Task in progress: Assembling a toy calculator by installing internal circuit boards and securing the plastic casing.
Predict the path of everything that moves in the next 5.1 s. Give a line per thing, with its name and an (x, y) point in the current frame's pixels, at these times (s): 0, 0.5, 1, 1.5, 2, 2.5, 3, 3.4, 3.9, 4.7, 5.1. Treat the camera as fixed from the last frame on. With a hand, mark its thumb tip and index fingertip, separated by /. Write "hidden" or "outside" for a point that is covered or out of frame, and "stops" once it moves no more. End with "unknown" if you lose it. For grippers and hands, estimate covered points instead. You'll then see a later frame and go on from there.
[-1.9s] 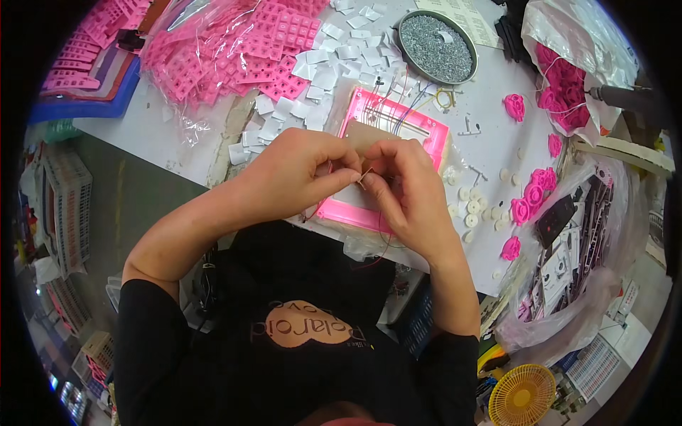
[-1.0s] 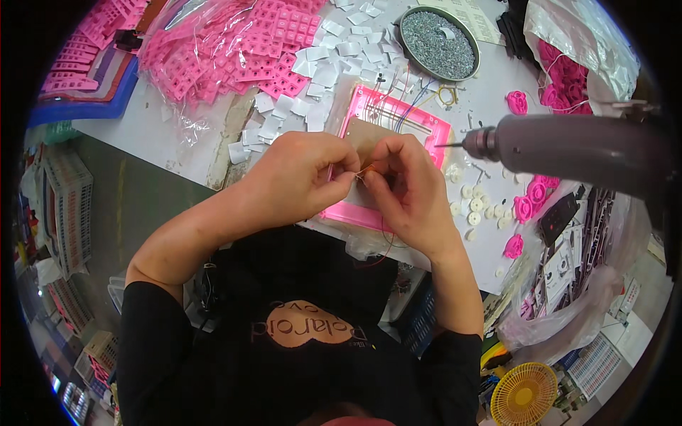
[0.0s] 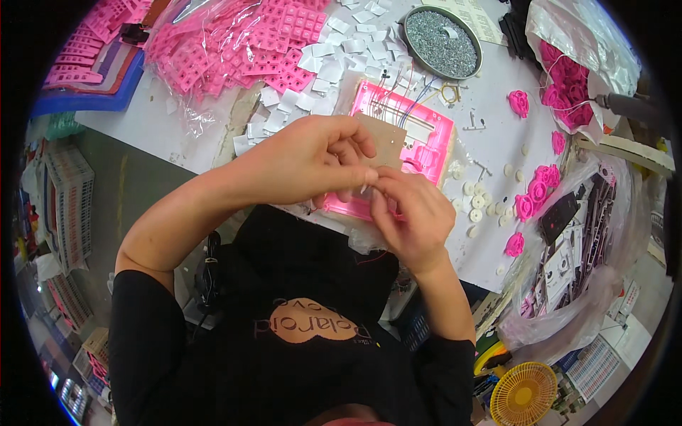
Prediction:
left hand: (368, 176)/(368, 164) (358, 184)/(368, 173) (356, 178)/(361, 167) (322, 125)/(310, 76) (307, 182)/(332, 178) (333, 188)/(342, 178) (390, 190)/(403, 183) (377, 206)/(396, 208) (379, 228)/(403, 214) (359, 231)/(388, 228) (362, 239)/(394, 229)
right hand: (376, 191)/(379, 181) (369, 197)/(373, 186) (369, 202)/(363, 184) (373, 213)/(362, 190) (353, 220)/(347, 178) (357, 226)/(353, 191) (408, 206)/(412, 197) (349, 251)/(352, 244) (412, 238)/(412, 227) (405, 233)/(414, 229) (405, 245)/(407, 231)

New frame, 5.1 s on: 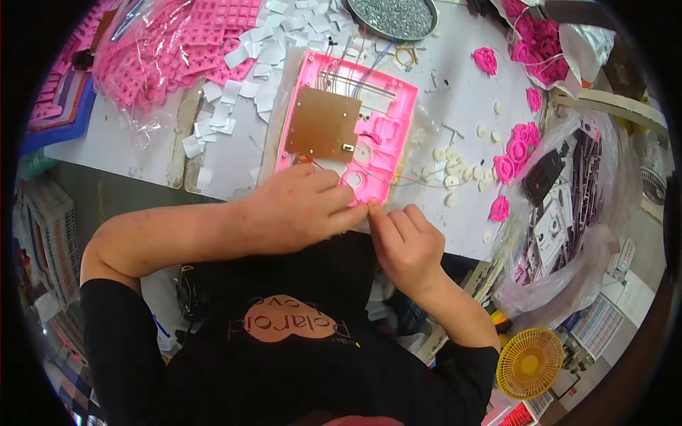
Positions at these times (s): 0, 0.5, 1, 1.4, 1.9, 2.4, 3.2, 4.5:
left hand: (327, 223)/(359, 208) (315, 133)/(327, 112) (344, 71)/(347, 60) (345, 91)/(357, 79) (351, 99)/(353, 95) (353, 121)/(355, 114) (349, 94)/(348, 89) (340, 94)/(341, 85)
right hand: (375, 223)/(374, 208) (348, 82)/(366, 89) (340, 118)/(343, 108) (377, 106)/(385, 93) (365, 148)/(372, 144) (365, 146)/(374, 141) (375, 138)/(370, 123) (361, 97)/(368, 84)

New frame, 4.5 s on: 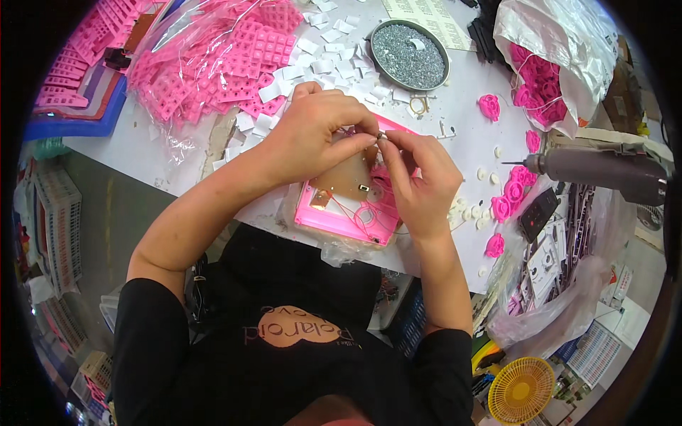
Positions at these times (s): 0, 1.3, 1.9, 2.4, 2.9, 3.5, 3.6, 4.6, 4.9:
gray electric screwdriver: (602, 169) (602, 169) (602, 169) (602, 169) (602, 169) (602, 169) (602, 169) (602, 169) (575, 100)
black plastic mechanism housing: hidden hidden hidden (344, 172) (362, 161) (358, 166) (358, 166) (370, 165) (370, 165)
left hand: (363, 139)/(365, 132) (349, 154)/(353, 148) (345, 119)/(343, 117) (351, 118)/(351, 116) (345, 148)/(348, 139) (349, 144)/(349, 140) (351, 143)/(349, 139) (406, 64)/(400, 57) (398, 123)/(399, 117)
right hand: (381, 144)/(388, 133) (440, 46)/(441, 31) outside (355, 183)/(341, 141) (380, 181)/(381, 146) (380, 182)/(370, 150) (380, 183)/(370, 150) (581, 114)/(596, 100) (577, 106)/(578, 55)

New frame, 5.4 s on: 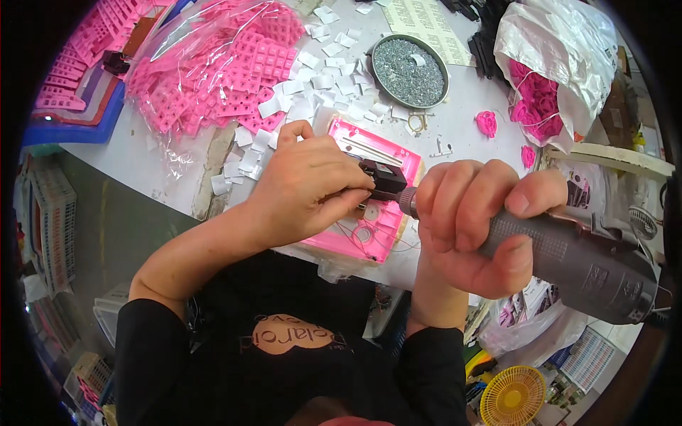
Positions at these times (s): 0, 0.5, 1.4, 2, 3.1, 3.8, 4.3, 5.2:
gray electric screwdriver: (538, 247) (526, 216) (504, 210) (605, 92) (605, 92) (552, 207) (550, 188) (589, 132)
black plastic mechanism housing: (373, 178) (363, 180) (356, 183) (375, 149) (383, 153) stops
left hand: (360, 193)/(362, 189) (341, 200)/(357, 163) (344, 203)/(352, 172) (348, 195)/(350, 146) (398, 64)/(394, 64) (377, 177)/(383, 174) (395, 148)/(399, 131) (369, 165)/(383, 139)
right hand: (520, 254)/(521, 194) (479, 214)/(486, 163) (379, 220)/(409, 135) (402, 146)/(411, 141) (523, 169)/(509, 71) (525, 194)/(542, 141) (501, 152)/(519, 129) (543, 112)/(573, 105)

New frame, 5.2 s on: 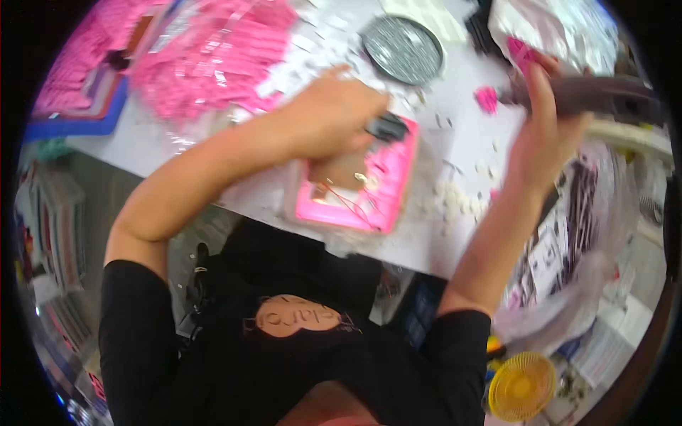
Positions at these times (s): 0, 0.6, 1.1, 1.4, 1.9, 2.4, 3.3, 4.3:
pink casing with brown circuit board: (357, 168) (122, 43) (87, 72) (87, 72) (92, 61) (87, 56) (106, 56) (96, 69)
black plastic mechanism housing: (379, 126) (172, 70) (91, 74) (91, 74) (87, 74) (76, 54) (98, 67) (90, 73)
dark pink plastic knob: (490, 227) (490, 227) (490, 227) (490, 227) (490, 227) (490, 227) (490, 227) (365, 209)
left hand: (367, 139)/(380, 114) (97, 49)/(88, 54) (220, 48)/(234, 9) (276, 139)/(276, 122) (122, 46)/(112, 50) (127, 78)/(118, 81) (114, 63)/(101, 60) (336, 217)/(340, 185)
right hand: (536, 80)/(568, 76) (516, 186)/(551, 167) (495, 262)/(499, 254) (499, 242)/(500, 235) (501, 238)/(501, 233) (493, 225)/(496, 219) (496, 272)/(499, 267) (376, 208)/(380, 200)

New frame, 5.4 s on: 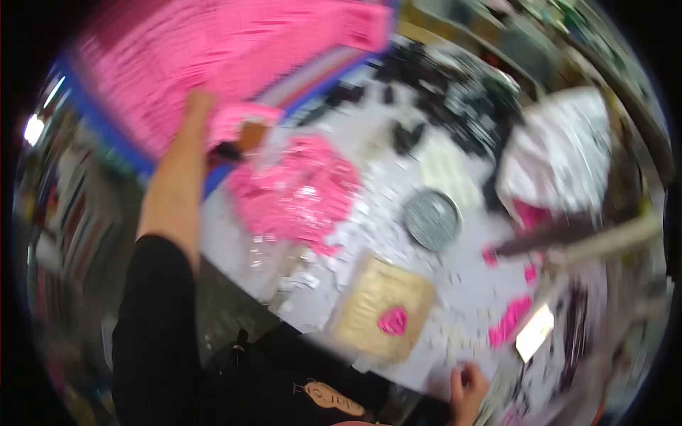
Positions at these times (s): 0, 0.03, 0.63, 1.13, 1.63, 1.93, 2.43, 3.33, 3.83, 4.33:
empty pink casing panel: hidden hidden hidden hidden (424, 362) (422, 360) (415, 370) (413, 360) (405, 353) (411, 338)
printed Hello Kitty face card: hidden hidden hidden hidden (402, 336) (388, 331) (356, 317) (372, 335) (371, 334) (380, 318)
left hand: (221, 88)/(206, 86) (226, 90)/(212, 85) (408, 238)/(420, 209) (403, 205)/(419, 195) (357, 316)/(376, 307) (360, 312)/(371, 276) (348, 315)/(344, 261) (369, 344)/(357, 282) (360, 306)/(353, 264) (346, 268)/(362, 280)
right hand: (453, 370)/(456, 366) (453, 370)/(456, 368) (522, 374)/(532, 367) (569, 366)/(573, 370) (449, 334)/(459, 327) (418, 326)/(437, 301) (424, 345)/(428, 321) (382, 357)/(410, 318) (392, 346)/(414, 304) (393, 369)/(403, 331)

